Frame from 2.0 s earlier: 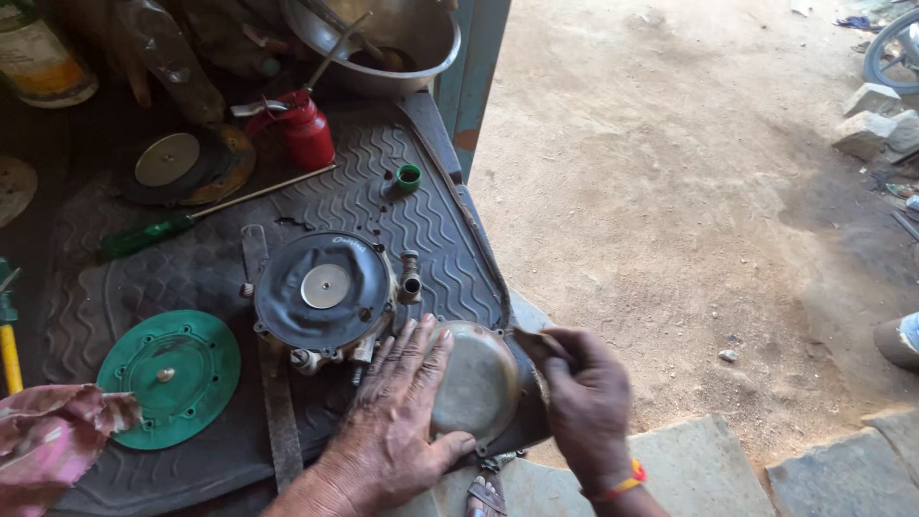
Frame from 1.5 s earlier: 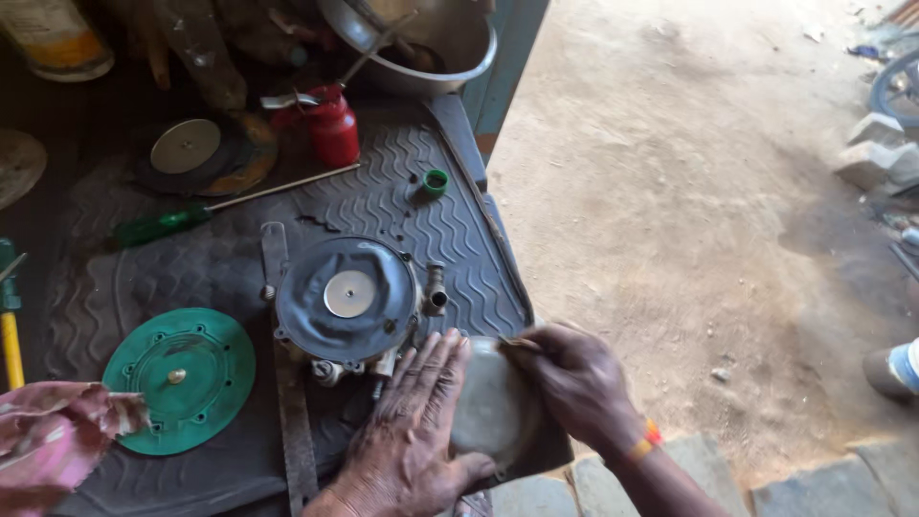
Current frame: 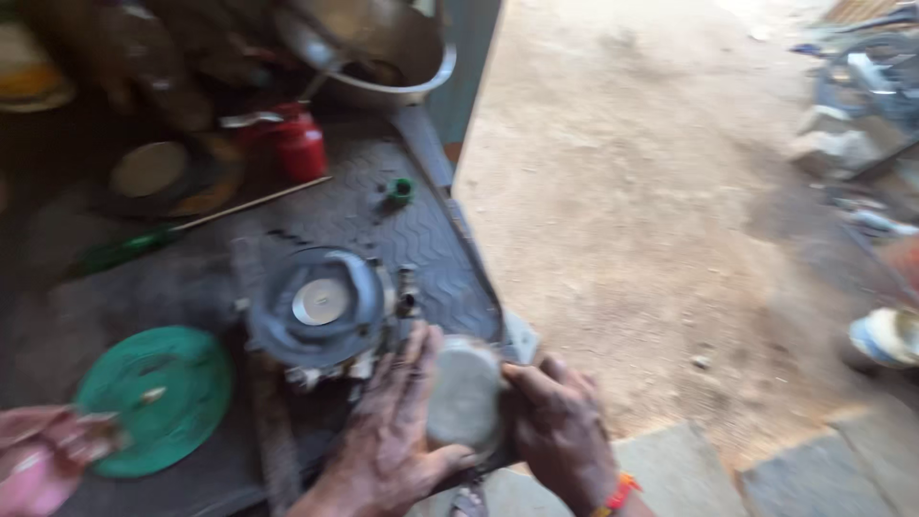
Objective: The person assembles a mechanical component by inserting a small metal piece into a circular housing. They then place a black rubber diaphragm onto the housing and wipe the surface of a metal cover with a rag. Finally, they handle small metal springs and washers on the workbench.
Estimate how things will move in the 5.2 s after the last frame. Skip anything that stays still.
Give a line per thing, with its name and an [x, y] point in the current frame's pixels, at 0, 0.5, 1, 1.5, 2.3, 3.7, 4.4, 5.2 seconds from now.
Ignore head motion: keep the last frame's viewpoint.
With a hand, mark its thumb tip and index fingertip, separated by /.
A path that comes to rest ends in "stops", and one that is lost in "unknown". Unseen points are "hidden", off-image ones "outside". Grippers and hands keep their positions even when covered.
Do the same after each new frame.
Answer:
round metal cover: [464, 395] [449, 395] [475, 392] [476, 399] [465, 393] [463, 377] [464, 387] [496, 383]
folded brown sandpaper: hidden hidden hidden [520, 362] hidden hidden [525, 441] hidden
left hand: [465, 452]/[428, 323] [467, 458]/[435, 327] [471, 458]/[443, 332] [473, 455]/[443, 326] [466, 452]/[439, 331] [458, 456]/[455, 355] [466, 452]/[451, 348] [480, 466]/[500, 340]
right hand: [508, 384]/[487, 349] [492, 382]/[484, 351] [508, 402]/[497, 342] [512, 399]/[495, 348] [513, 431]/[503, 377] [512, 404]/[510, 369] [496, 472]/[491, 426] [527, 451]/[519, 408]

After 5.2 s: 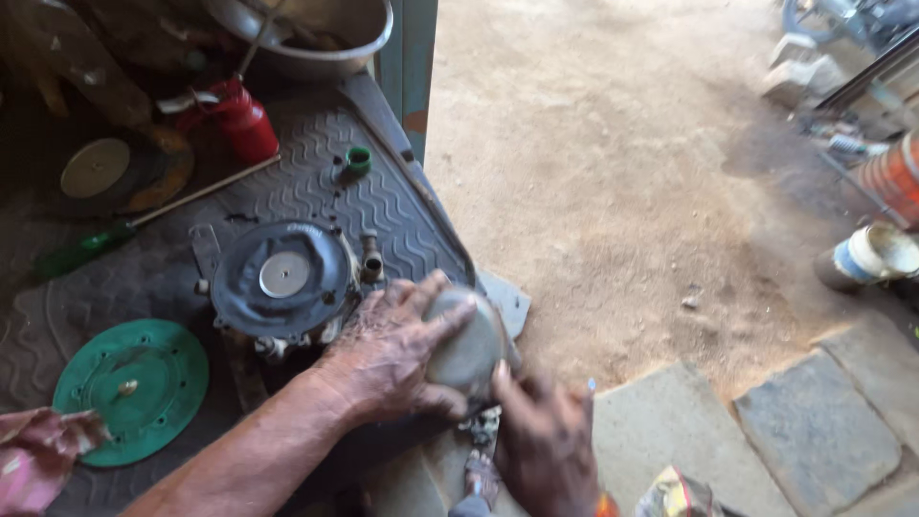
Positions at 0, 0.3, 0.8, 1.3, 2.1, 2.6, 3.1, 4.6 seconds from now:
round metal cover: [465, 342] [460, 341] [460, 340] [451, 344] [459, 350] [453, 348] [458, 342] [497, 309]
folded brown sandpaper: hidden hidden [523, 342] hidden hidden hidden [509, 368] hidden
left hand: [459, 423]/[465, 300] [473, 408]/[454, 294] [480, 409]/[453, 295] [473, 413]/[434, 299] [479, 418]/[455, 298] [477, 408]/[447, 292] [483, 407]/[451, 291] [451, 310]/[458, 279]
right hand: [504, 402]/[490, 362] [501, 387]/[491, 348] [504, 377]/[495, 335] [523, 425]/[498, 399] [508, 364]/[499, 340] [498, 379]/[489, 340] [506, 413]/[488, 371] [559, 319]/[554, 307]

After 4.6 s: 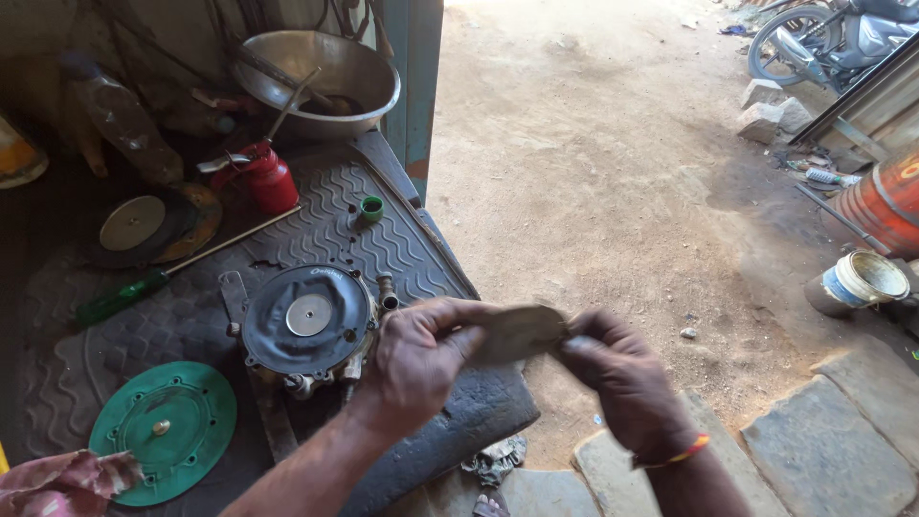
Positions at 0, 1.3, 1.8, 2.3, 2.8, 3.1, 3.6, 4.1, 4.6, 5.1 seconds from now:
round metal cover: [514, 333] outside outside [286, 372] [456, 387] [530, 395] [552, 359] [460, 371] [489, 356] [428, 364]
pink patterned rag: [60, 485] [60, 485] [93, 477] [265, 409] [492, 315] [576, 354] [592, 338] [486, 384] [642, 428] [481, 322]
left hand: [476, 333]/[480, 306] outside/[20, 487] outside/[2, 469] [164, 405]/[196, 399] [433, 355]/[448, 357] [476, 346]/[487, 352] [507, 311]/[541, 320] [444, 306]/[527, 331] [422, 280]/[510, 289] [403, 285]/[493, 276]
right hand: [570, 342]/[565, 331] [106, 373]/[113, 350] outside [212, 460]/[210, 427] [480, 403]/[484, 334] [598, 345]/[573, 335] [622, 354]/[602, 343] [518, 383]/[519, 358] [544, 379]/[578, 326] [448, 397]/[477, 314]

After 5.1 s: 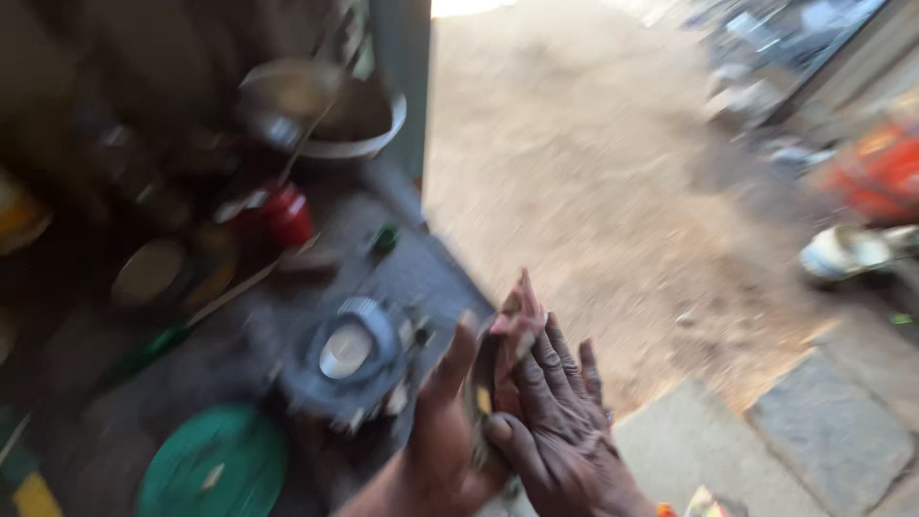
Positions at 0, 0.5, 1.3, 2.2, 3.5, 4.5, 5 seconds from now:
round metal cover: [485, 395] [246, 341] [53, 498] [279, 357] [527, 378] [369, 343] [367, 351]
pink patterned rag: [517, 337] [579, 343] [275, 147] [44, 449] stops
left hand: [454, 318]/[539, 298] [9, 325]/[223, 236] outside [344, 437]/[207, 262] [293, 421]/[282, 411] stops
right hand: [501, 422]/[521, 335] [612, 308]/[606, 296] [296, 57]/[289, 70] [266, 294]/[243, 287] [579, 357]/[566, 341] [378, 283]/[357, 283] [372, 297]/[355, 294]

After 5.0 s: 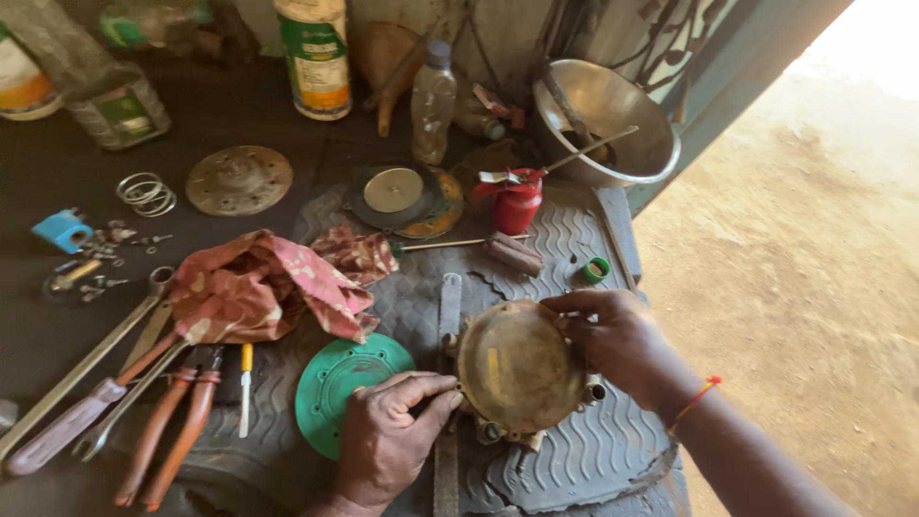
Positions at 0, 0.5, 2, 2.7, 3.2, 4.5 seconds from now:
round metal cover: [521, 365] [517, 367] [526, 371] [523, 369] [522, 366] [525, 317]
left hand: [454, 392]/[449, 379] [451, 393]/[450, 378] [432, 353]/[432, 337] [461, 325]/[475, 310] [465, 321]/[473, 311] [98, 283]/[97, 268]
right hand: [563, 325]/[545, 311] [560, 323]/[554, 300] [621, 379]/[620, 357] [586, 345]/[573, 333] [584, 345]/[571, 332] [213, 304]/[216, 291]

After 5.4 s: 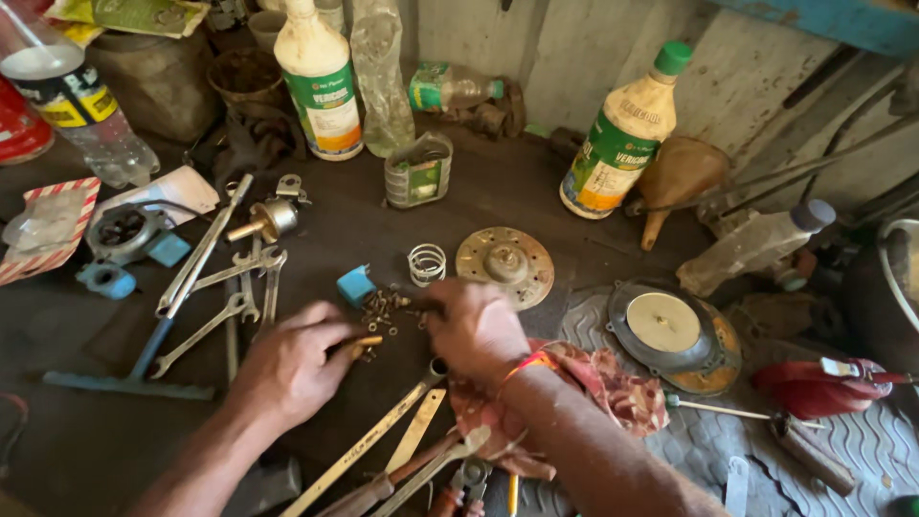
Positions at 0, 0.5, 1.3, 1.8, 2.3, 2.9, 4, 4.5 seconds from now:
bunch of small screws and washers: [385, 309] [385, 309] hidden hidden hidden hidden hidden outside
blue solenoid coil: [355, 284] [355, 284] [321, 271] [314, 282] [306, 293] [306, 293] hidden hidden
small brass cylinder: [366, 340] [348, 347] [316, 359] [316, 359] [316, 359] [316, 359] hidden hidden
left hand: [353, 348]/[356, 330] [351, 325]/[351, 316] [329, 293]/[322, 260] unknown
right hand: [425, 317]/[426, 303] [423, 305]/[416, 287] [350, 314]/[354, 267] [388, 357]/[382, 333] [380, 360]/[368, 347] [375, 355]/[353, 326] outside outside

